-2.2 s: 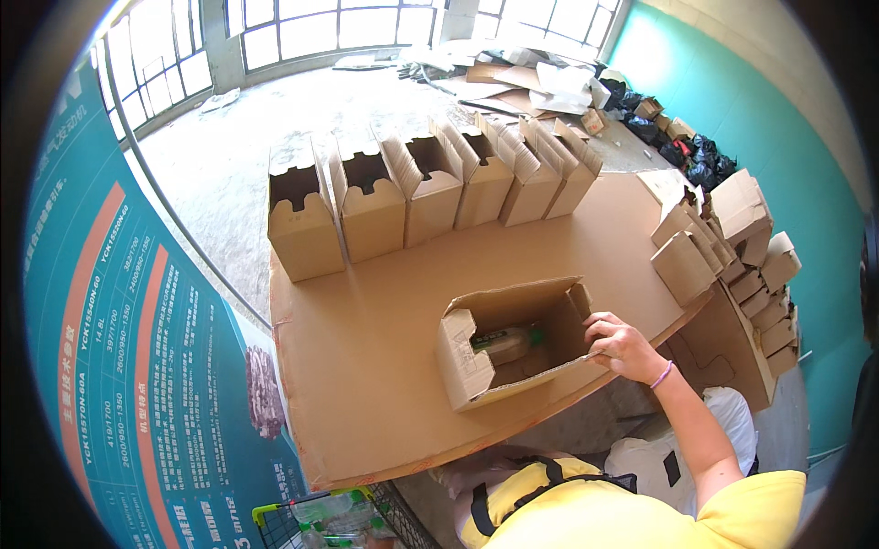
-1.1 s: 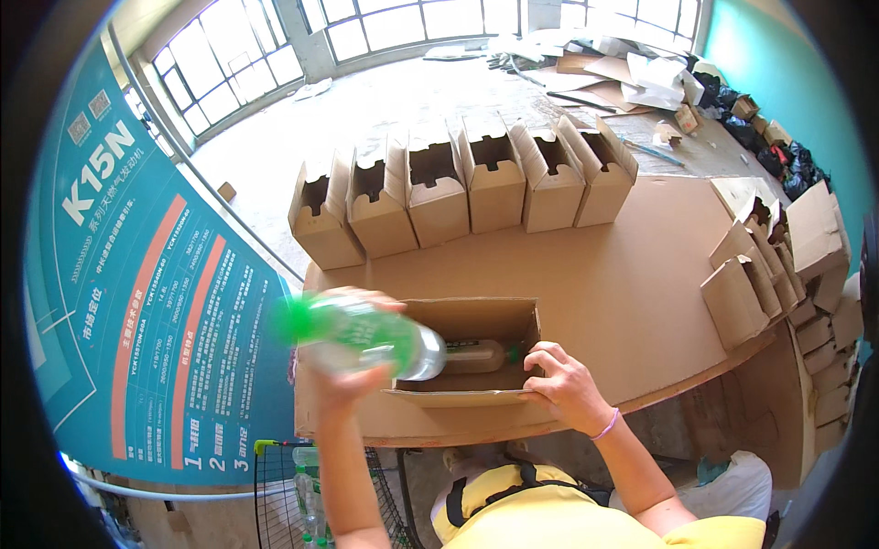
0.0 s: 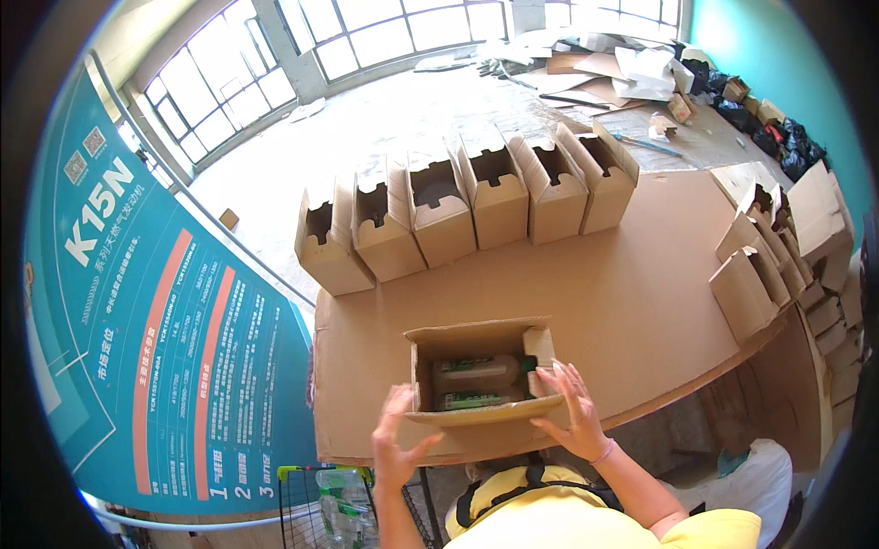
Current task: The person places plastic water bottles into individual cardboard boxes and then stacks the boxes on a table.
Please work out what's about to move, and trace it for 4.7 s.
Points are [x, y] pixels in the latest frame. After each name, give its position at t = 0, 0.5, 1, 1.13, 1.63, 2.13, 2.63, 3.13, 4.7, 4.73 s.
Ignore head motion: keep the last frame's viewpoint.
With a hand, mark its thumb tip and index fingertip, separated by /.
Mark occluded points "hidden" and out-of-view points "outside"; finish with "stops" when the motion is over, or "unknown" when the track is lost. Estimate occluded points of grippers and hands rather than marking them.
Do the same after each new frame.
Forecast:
brown cardboard box: [481, 377] [477, 378] [481, 379] [482, 377] [495, 378] [627, 286] [652, 189] [628, 168] [644, 173] [644, 173]
brown cardboard box: [746, 295] [746, 295] [746, 295] [746, 295] [746, 295] [746, 295] [746, 295] [746, 295] [451, 414] [454, 416]
left hand: [438, 429]/[409, 397] [438, 377]/[419, 332] [445, 406]/[461, 370] [449, 411]/[466, 377] [444, 439]/[468, 390] [609, 350]/[615, 301] [670, 231]/[660, 205] [640, 191]/[641, 174] [361, 524]/[349, 519] [364, 519]/[352, 515]
right hand: [538, 414]/[558, 366] [530, 377]/[555, 344] [543, 384]/[560, 373] [553, 374]/[560, 365] [560, 364]/[554, 351] [667, 281]/[669, 271] [672, 225]/[660, 213] [643, 197]/[644, 196] [499, 446]/[491, 437] [502, 446]/[493, 434]

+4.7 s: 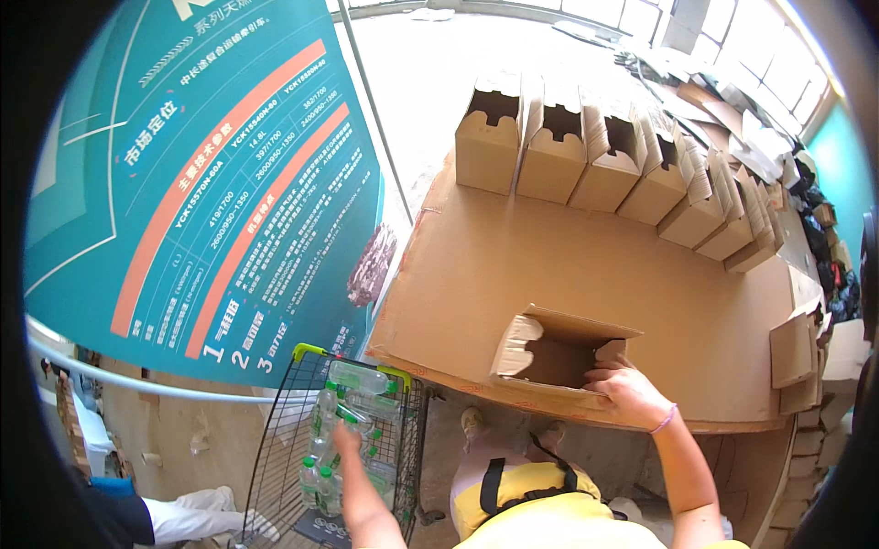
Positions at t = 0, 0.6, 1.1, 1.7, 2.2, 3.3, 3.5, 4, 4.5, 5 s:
brown cardboard box: [566, 357] [558, 366] [560, 361] [557, 351] [562, 351] [543, 354] [529, 310] [482, 187] [475, 188] [484, 182]
clear water bottle with green cap: [354, 430] [361, 386] [300, 385] [559, 353] [566, 358] hidden hidden hidden hidden hidden
left hand: [355, 424]/[343, 415] [362, 368]/[369, 371] [325, 407]/[310, 368] [535, 377]/[544, 335] [529, 376]/[519, 326] [503, 375]/[550, 343] [481, 326]/[529, 293] [445, 197]/[479, 174] [430, 199]/[447, 169] [499, 301]/[493, 271]
right hand: [595, 405]/[590, 390] [604, 408]/[594, 395] [596, 396]/[603, 390] [597, 397]/[600, 395] [628, 393]/[649, 360] [555, 390]/[570, 358] [534, 350]/[552, 318] [488, 224]/[524, 218] [587, 357]/[598, 332] [787, 371]/[802, 359]

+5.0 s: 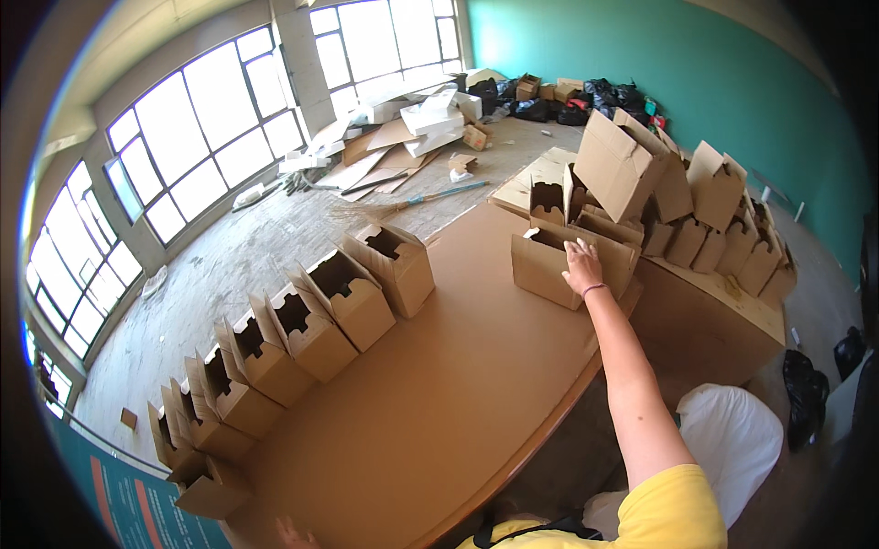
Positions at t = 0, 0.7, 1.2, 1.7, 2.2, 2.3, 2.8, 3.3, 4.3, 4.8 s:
brown cardboard box: [554, 265] [427, 384] [330, 534] [333, 526] [346, 533] [346, 535] [331, 540] [336, 535] [320, 533] [327, 533]
clear water bottle with green cap: hidden hidden outside outside outside outside outside [301, 535] [329, 526] hidden
left hand: [304, 528]/[280, 516] outside outside outside outside outside outside outside/[280, 535] outside/[297, 544] outside/[309, 526]
right hand: [565, 275]/[565, 247] [487, 386]/[488, 378] [379, 527]/[376, 521] [381, 531]/[375, 526] [387, 543]/[383, 539] [386, 545]/[382, 541] [382, 543]/[378, 540] [378, 540]/[377, 535] [370, 532]/[356, 510] [372, 544]/[358, 490]

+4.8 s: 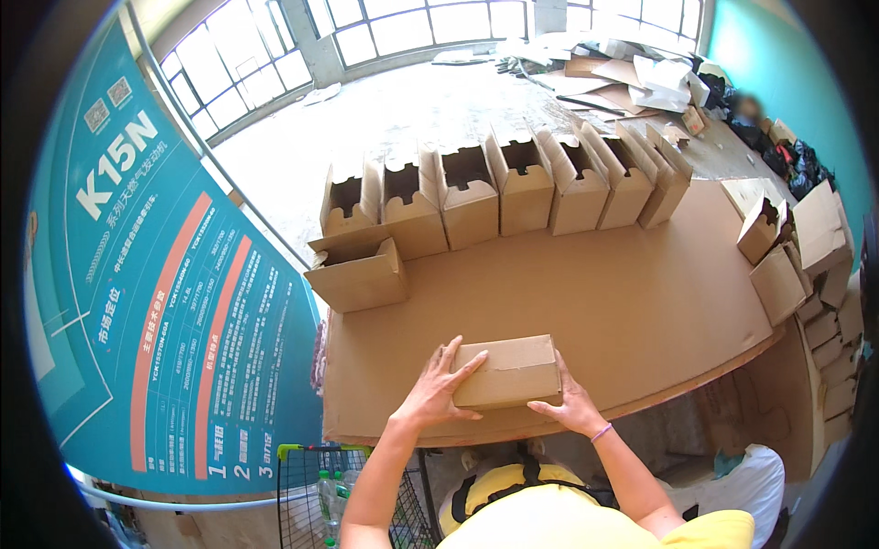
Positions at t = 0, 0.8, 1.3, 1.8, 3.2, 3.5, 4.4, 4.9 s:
brown cardboard box: [503, 373] [370, 323] [371, 314] [361, 316] stops
brown cardboard box: [780, 283] [780, 283] [780, 283] [780, 283] [491, 398] [488, 393] [489, 395] [497, 394]
clear water bottle with green cap: hidden hidden hidden hidden outside outside outside [478, 412]
left hand: [478, 415]/[487, 358] [342, 350]/[338, 303] [338, 348]/[330, 301] [341, 392]/[328, 379] [370, 545]/[356, 543] outside [317, 542]/[309, 540] [499, 424]/[481, 397]
right hand: [530, 405]/[559, 344] [404, 347]/[426, 303] [425, 355]/[433, 344] [765, 283]/[772, 273] [547, 427]/[537, 421] [548, 425]/[526, 413] [542, 417]/[537, 405] [535, 414]/[537, 410]

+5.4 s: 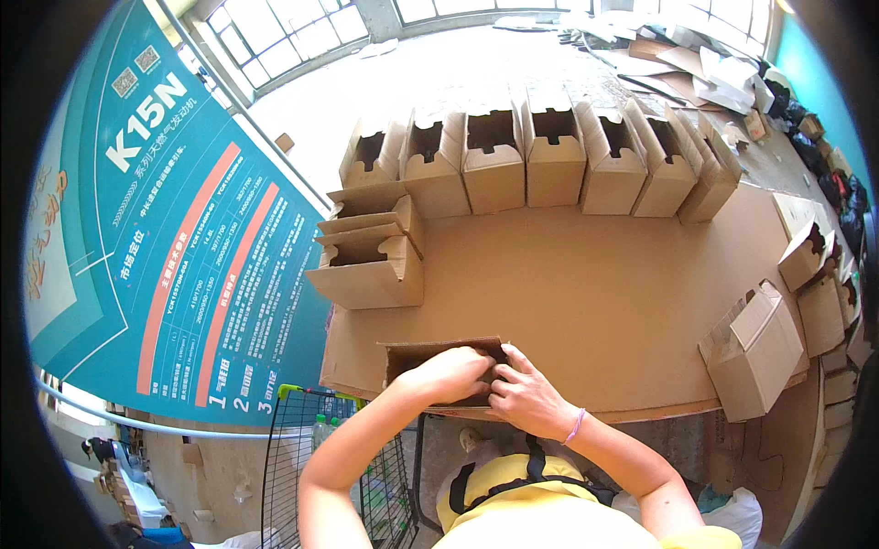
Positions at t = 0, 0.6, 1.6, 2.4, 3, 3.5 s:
brown cardboard box: [442, 373] [438, 371] [490, 342] [460, 219] stops
left hand: [482, 385]/[485, 367] [419, 380]/[394, 348] [450, 358]/[487, 326] [434, 229]/[457, 201] [443, 247]/[451, 218] [466, 303]/[472, 273]
right hand: [500, 404]/[499, 397] [489, 383]/[509, 350] [513, 380]/[544, 331] [501, 278]/[515, 243] [689, 355]/[694, 343] [702, 373]/[706, 367]

